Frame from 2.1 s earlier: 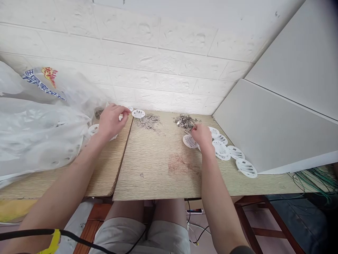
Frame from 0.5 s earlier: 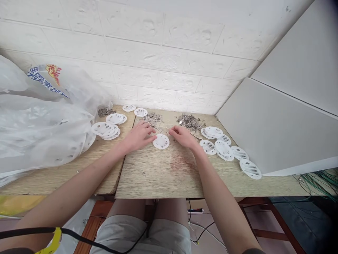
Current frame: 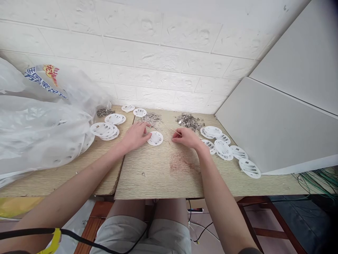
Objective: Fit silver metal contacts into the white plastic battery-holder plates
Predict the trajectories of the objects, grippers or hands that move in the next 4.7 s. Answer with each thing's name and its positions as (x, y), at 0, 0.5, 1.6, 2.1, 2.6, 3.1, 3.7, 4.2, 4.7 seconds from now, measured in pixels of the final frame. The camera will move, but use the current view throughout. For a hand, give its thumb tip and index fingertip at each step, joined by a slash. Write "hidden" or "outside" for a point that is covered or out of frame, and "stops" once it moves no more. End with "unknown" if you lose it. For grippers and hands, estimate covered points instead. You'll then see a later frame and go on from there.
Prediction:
white round plastic battery-holder plate: (155, 138) (154, 137) (152, 129) (152, 131) (152, 132) (155, 134) (156, 140) stops
thin wooden stick: (174, 132) (169, 127) (169, 125) (168, 127) (167, 130) (172, 126) (168, 128) stops
left hand: (152, 134)/(151, 129) (156, 132)/(154, 130) (152, 127)/(156, 128) (152, 128)/(157, 130) (152, 128)/(157, 131) (159, 133)/(160, 128) (161, 131)/(158, 132) (158, 128)/(158, 132) (157, 128)/(156, 133)
right hand: (174, 140)/(175, 140) (166, 132)/(166, 132) (159, 127)/(160, 128) (157, 128)/(159, 130) (155, 130)/(158, 133) (163, 127)/(163, 128) (156, 132)/(160, 132) (158, 130)/(161, 132) (157, 129)/(160, 132)

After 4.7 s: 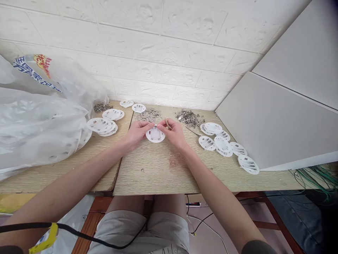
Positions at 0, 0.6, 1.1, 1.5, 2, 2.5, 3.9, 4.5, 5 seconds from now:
thin wooden stick: (167, 124) (166, 125) (167, 126) (167, 123) (166, 126) (166, 125) (163, 129) stops
left hand: (156, 123)/(155, 129) (159, 125)/(158, 128) (158, 126)/(157, 128) (157, 124)/(157, 129) (158, 125)/(157, 129) (160, 130)/(159, 131) (154, 120)/(156, 122) (155, 123)/(156, 124) (156, 124)/(156, 124)
right hand: (157, 125)/(160, 128) (156, 127)/(160, 128) (158, 127)/(160, 129) (158, 125)/(161, 129) (157, 127)/(161, 130) (155, 130)/(160, 126) (162, 130)/(159, 130) (162, 131)/(160, 133) (163, 131)/(162, 135)

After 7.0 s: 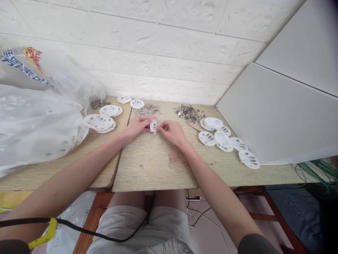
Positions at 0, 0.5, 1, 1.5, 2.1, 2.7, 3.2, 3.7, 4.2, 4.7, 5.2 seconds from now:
white round plastic battery-holder plate: (153, 126) (154, 127) (154, 127) (154, 127) (152, 123) (154, 123) (152, 131) (153, 136) (153, 139) (153, 128) (155, 134)
thin wooden stick: (160, 127) (160, 127) (159, 127) (160, 127) (163, 124) (160, 127) (162, 121) (160, 124) (158, 130) (165, 121) (160, 127)
left hand: (156, 116)/(156, 124) (159, 117)/(157, 124) (161, 119)/(159, 123) (158, 118)/(158, 121) (153, 118)/(156, 115) (152, 125)/(151, 126) (154, 124)/(152, 126) (153, 131)/(149, 134) (152, 133)/(148, 134) (153, 123)/(153, 123) (142, 120)/(147, 116)
right hand: (159, 129)/(159, 131) (159, 129)/(159, 131) (160, 128)/(158, 131) (159, 127)/(158, 129) (157, 122)/(158, 123) (158, 125)/(157, 124) (154, 123)/(155, 125) (156, 132)/(155, 133) (155, 130)/(158, 133) (156, 122)/(158, 123) (159, 129)/(158, 128)

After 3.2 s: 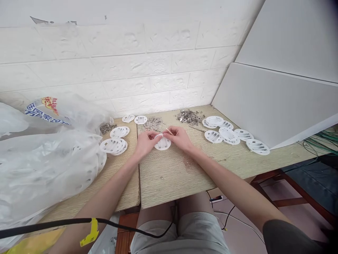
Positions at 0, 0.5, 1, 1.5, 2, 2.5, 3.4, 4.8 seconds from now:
white round plastic battery-holder plate: (163, 143) (164, 146) (165, 150) (163, 139) (165, 145) (165, 144) (167, 142) (168, 137)
thin wooden stick: (169, 131) (168, 134) (167, 140) (172, 131) (168, 137) (168, 137) (168, 133) (173, 127)
left hand: (163, 136)/(161, 137) (163, 142)/(160, 145) (162, 144)/(158, 146) (162, 135)/(161, 135) (151, 134)/(153, 130) (152, 136)/(153, 137) (163, 133)/(162, 135) (172, 147)/(166, 131)
right hand: (163, 135)/(164, 136) (166, 142)/(166, 144) (164, 141)/(167, 142) (165, 134)/(165, 134) (167, 139)/(166, 138) (167, 139)/(165, 138) (163, 135)/(165, 136) (168, 131)/(168, 133)

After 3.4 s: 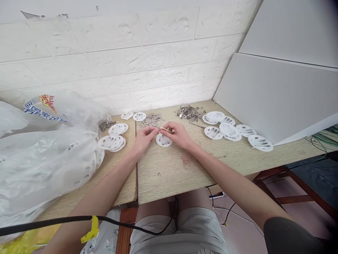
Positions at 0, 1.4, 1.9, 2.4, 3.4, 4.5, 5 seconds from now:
white round plastic battery-holder plate: (164, 139) (165, 134) (166, 134) (165, 132) (163, 132) (159, 131) (159, 131)
thin wooden stick: (166, 130) (171, 123) (168, 125) (168, 125) (168, 127) (190, 120) (188, 114)
left hand: (160, 129)/(159, 132) (169, 143)/(164, 127) (169, 139)/(167, 128) (167, 135)/(168, 127) (164, 133)/(168, 130) (156, 128)/(163, 126) (155, 126)/(162, 126)
right hand: (160, 131)/(162, 133) (165, 127)/(166, 129) (166, 128)/(169, 131) (167, 127)/(171, 134) (167, 128)/(169, 133) (193, 122)/(192, 124) (188, 116)/(186, 117)

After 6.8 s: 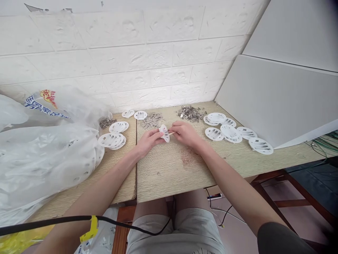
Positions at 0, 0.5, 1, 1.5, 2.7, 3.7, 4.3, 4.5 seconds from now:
left hand: (165, 133)/(169, 133) (165, 133)/(169, 132) (168, 139)/(171, 131) (164, 132)/(168, 130) stops

